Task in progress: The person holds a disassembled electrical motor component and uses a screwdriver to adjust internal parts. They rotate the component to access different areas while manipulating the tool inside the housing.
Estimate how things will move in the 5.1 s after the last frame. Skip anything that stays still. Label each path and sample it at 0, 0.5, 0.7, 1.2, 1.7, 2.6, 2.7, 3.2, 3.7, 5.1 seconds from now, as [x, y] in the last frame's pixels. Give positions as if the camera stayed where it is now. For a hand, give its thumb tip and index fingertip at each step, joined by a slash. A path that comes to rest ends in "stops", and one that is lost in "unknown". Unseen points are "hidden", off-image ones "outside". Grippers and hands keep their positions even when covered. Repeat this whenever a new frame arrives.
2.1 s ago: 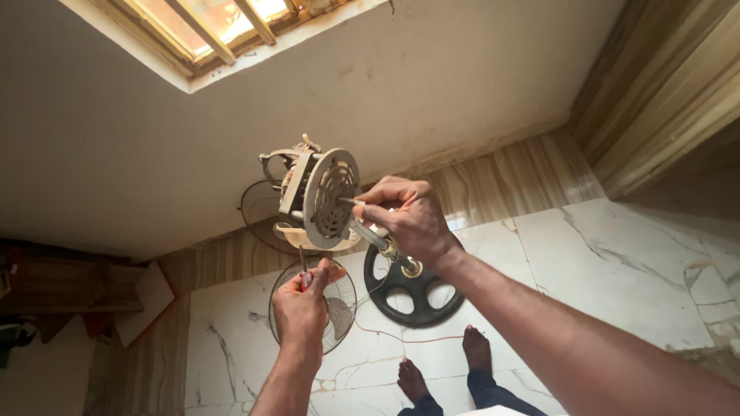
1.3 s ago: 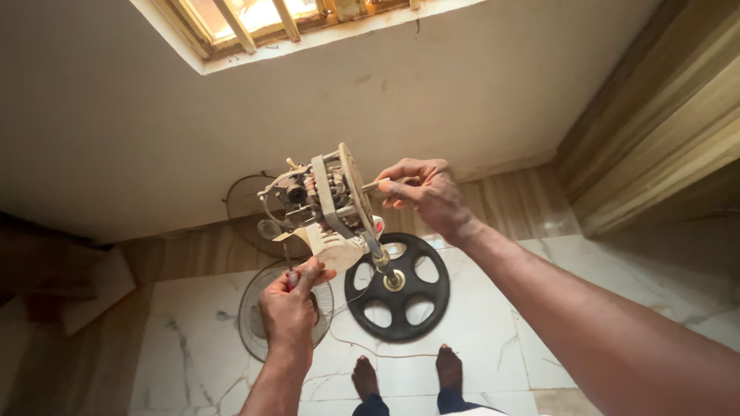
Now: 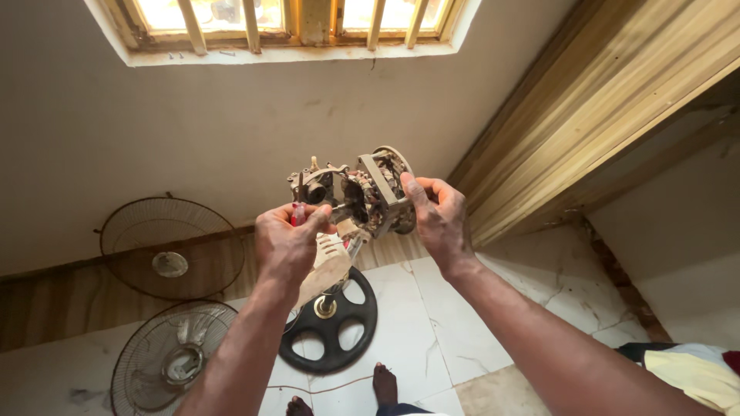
red-handled screwdriver: [298, 211] [305, 216] [308, 221] [311, 221] [310, 222] [312, 236] [310, 238] [292, 236] [281, 239] [206, 273]
metal rotor with shaft: [355, 202] [359, 202] [359, 204] [364, 206] [361, 205] [364, 210] [361, 211] [354, 212] [350, 216] [293, 230]
left hand: [328, 210]/[328, 216] [329, 212]/[327, 227] [331, 213]/[328, 230] [339, 220]/[336, 225] [337, 222]/[335, 231] [332, 236]/[321, 250] [330, 234]/[314, 253] [322, 233]/[323, 243] [313, 236]/[317, 243] [245, 255]/[251, 255]
right hand: [406, 178]/[405, 191] [412, 173]/[399, 188] [411, 174]/[398, 183] [404, 163]/[406, 175] [402, 164]/[401, 175] [409, 157]/[404, 196] [408, 156]/[411, 204] [404, 156]/[406, 206] [403, 162]/[390, 202] [399, 161]/[402, 191]

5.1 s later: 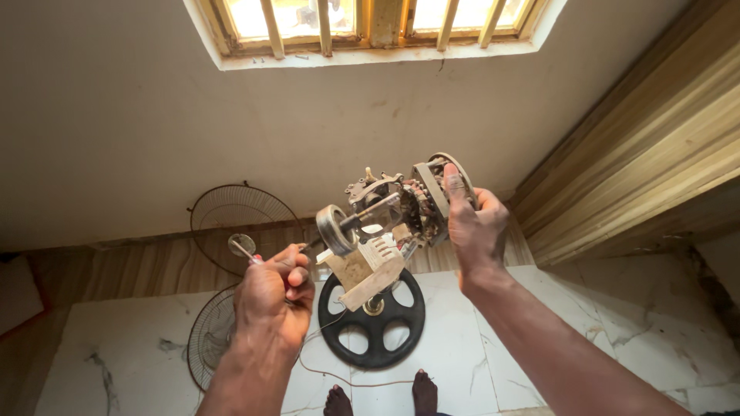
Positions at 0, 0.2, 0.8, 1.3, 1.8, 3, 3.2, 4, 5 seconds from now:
red-handled screwdriver: [254, 260] [270, 274] [313, 294] [317, 299] [271, 269] [351, 344] [339, 364] [318, 357] [272, 371]
metal rotor with shaft: [336, 229] [342, 239] [371, 272] [384, 280] [396, 259] [432, 283] [426, 294] [414, 297] [348, 332]
left hand: [290, 247]/[296, 248] [303, 262]/[306, 262] [345, 296]/[342, 295] [350, 310]/[348, 301] [324, 260]/[333, 263] [407, 334]/[401, 316] [384, 351]/[388, 328] [366, 338]/[363, 320] [310, 360]/[320, 364]
right hand: [449, 170]/[449, 202] [461, 167]/[478, 177] [463, 232]/[452, 215] [455, 262]/[443, 248] [476, 252]/[467, 247] [479, 247]/[466, 238] [487, 249]/[475, 240] [486, 259]/[474, 249] [469, 222]/[489, 220]

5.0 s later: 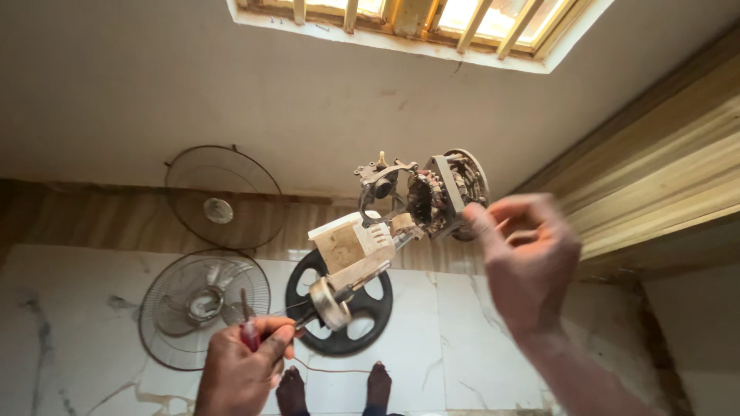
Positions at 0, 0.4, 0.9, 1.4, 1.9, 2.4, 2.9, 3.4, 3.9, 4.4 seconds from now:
red-handled screwdriver: [249, 330] [237, 313] [240, 309] [238, 308] [234, 310] [232, 309] [232, 308] [239, 323] [252, 335] [258, 336]
fan motor housing with stator: [447, 194] [448, 191] [456, 189] [458, 191] [451, 191] [448, 189] [443, 186] [444, 187] [436, 181] [421, 180]
metal rotor with shaft: [330, 304] [317, 293] [314, 290] [311, 289] [308, 288] [306, 285] [307, 281] [319, 289] [325, 281] [325, 274]
left hand: [289, 325]/[297, 331] [276, 312]/[283, 319] [276, 308]/[282, 312] [273, 306]/[280, 310] [270, 305]/[278, 310] [268, 304]/[277, 308] [271, 300]/[279, 304] [279, 320]/[287, 318] [294, 321]/[302, 318] [298, 320]/[307, 317]
right hand: [473, 210]/[491, 212] [477, 151]/[467, 169] [495, 145]/[479, 171] [495, 150]/[474, 164] [487, 148]/[465, 163] [483, 145]/[463, 166] [479, 143]/[458, 163] [475, 153]/[463, 173] [479, 178]/[461, 180] [450, 175]/[426, 181]

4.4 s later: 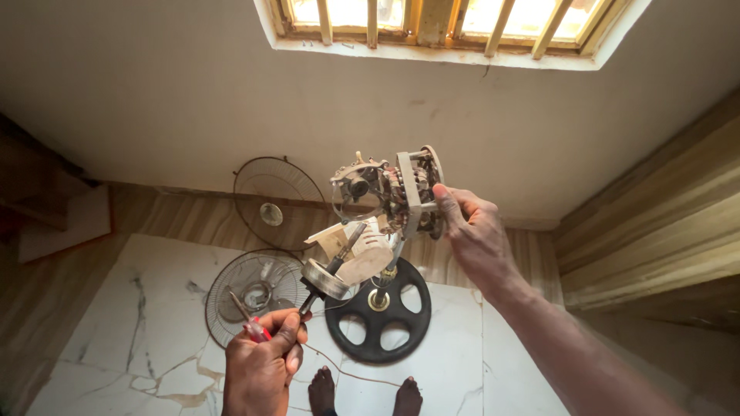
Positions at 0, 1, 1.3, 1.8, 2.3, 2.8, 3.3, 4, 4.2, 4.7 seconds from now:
red-handled screwdriver: [254, 328] [247, 326] [254, 321] [260, 315] [261, 310] [251, 310] [249, 308] [239, 311] [232, 304] [253, 246]
fan motor housing with stator: [413, 193] [425, 192] [408, 189] [410, 187] [405, 186] [402, 183] [407, 182] [421, 188] [427, 187] [437, 194]
metal rotor with shaft: [324, 278] [322, 277] [326, 272] [333, 267] [332, 262] [322, 262] [318, 259] [313, 265] [306, 261] [327, 231]
left hand: [293, 318]/[302, 317] [287, 316]/[296, 312] [293, 309]/[303, 307] [299, 304]/[312, 303] [303, 299]/[314, 300] [291, 300]/[301, 301] [288, 298]/[297, 298] [282, 301]/[290, 301] [274, 296]/[284, 297] [288, 253]/[294, 256]
right hand: [438, 189]/[422, 193] [455, 236]/[424, 149] [423, 238]/[423, 145] [383, 229]/[453, 159] [376, 229]/[450, 162] [372, 229]/[448, 156] [384, 225]/[447, 156] [405, 223]/[433, 210] [417, 222]/[429, 208] [458, 219]/[441, 210]

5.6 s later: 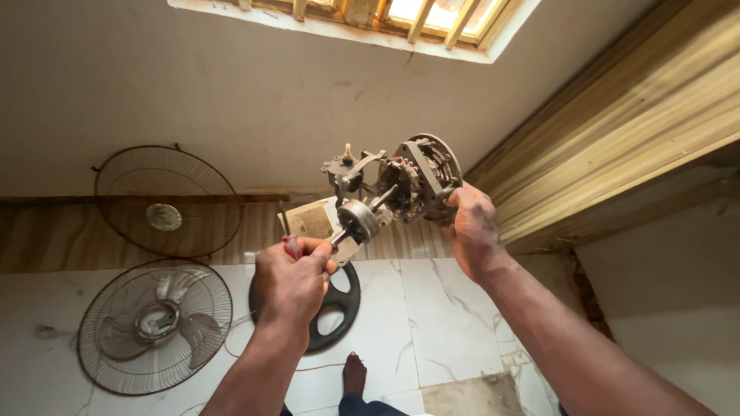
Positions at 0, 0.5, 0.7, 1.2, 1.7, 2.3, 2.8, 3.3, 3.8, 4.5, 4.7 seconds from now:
red-handled screwdriver: [290, 245] [313, 234] [321, 228] [325, 216] [324, 210] [316, 202] [323, 208] [325, 209] [321, 190] [328, 205] [337, 216]
metal rotor with shaft: [357, 221] [375, 216] [378, 213] [378, 203] [383, 202] [380, 198] [383, 195] [383, 196] [374, 194] [384, 207] [383, 206]
left hand: [326, 249]/[334, 258] [346, 238]/[349, 244] [352, 231]/[355, 241] [352, 223]/[354, 233] [353, 216]/[355, 224] [339, 208]/[344, 214] [344, 201]/[353, 208] [342, 201]/[350, 203] [340, 199]/[339, 212] [355, 217]/[357, 228] [348, 213]/[352, 209]
right hand: [449, 197]/[433, 193] [456, 195]/[445, 189] [454, 194]/[440, 187] [459, 187]/[457, 184] [454, 195]/[438, 186] [447, 196]/[430, 190] [442, 201]/[426, 192] [442, 201]/[424, 193] [444, 201]/[427, 190] [446, 201]/[427, 201] [442, 179]/[423, 184]

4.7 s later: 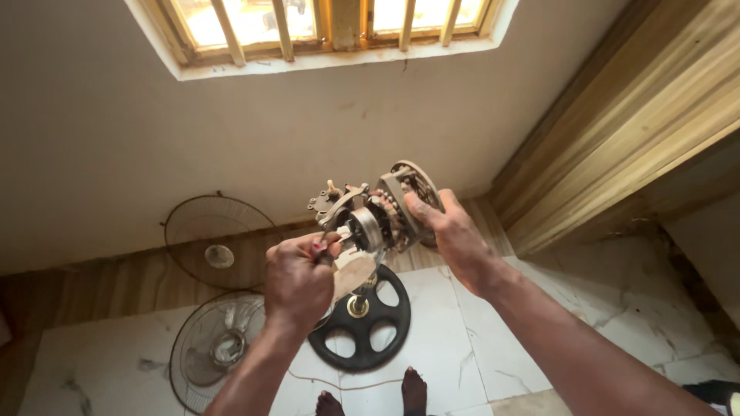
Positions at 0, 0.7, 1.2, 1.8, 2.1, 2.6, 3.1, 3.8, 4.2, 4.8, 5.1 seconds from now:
red-handled screwdriver: [319, 246] [327, 243] [311, 220] [337, 237] [324, 233] [314, 214] [327, 223] [326, 225] [316, 217] [322, 221] [326, 230]
left hand: [329, 241]/[335, 236] [326, 239]/[339, 223] [337, 221]/[345, 240] [335, 229]/[345, 221] [341, 225]/[336, 250] [341, 220]/[346, 242] [345, 224]/[347, 231] [342, 213]/[341, 254] [336, 217]/[347, 245] [346, 216]/[338, 240] [341, 226]/[348, 235]
right hand: [419, 194]/[406, 199] [414, 188]/[407, 198] [414, 190]/[402, 194] [413, 188]/[400, 190] [411, 187]/[398, 190] [409, 189]/[396, 192] [412, 185]/[397, 184] [409, 190]/[394, 194] stops

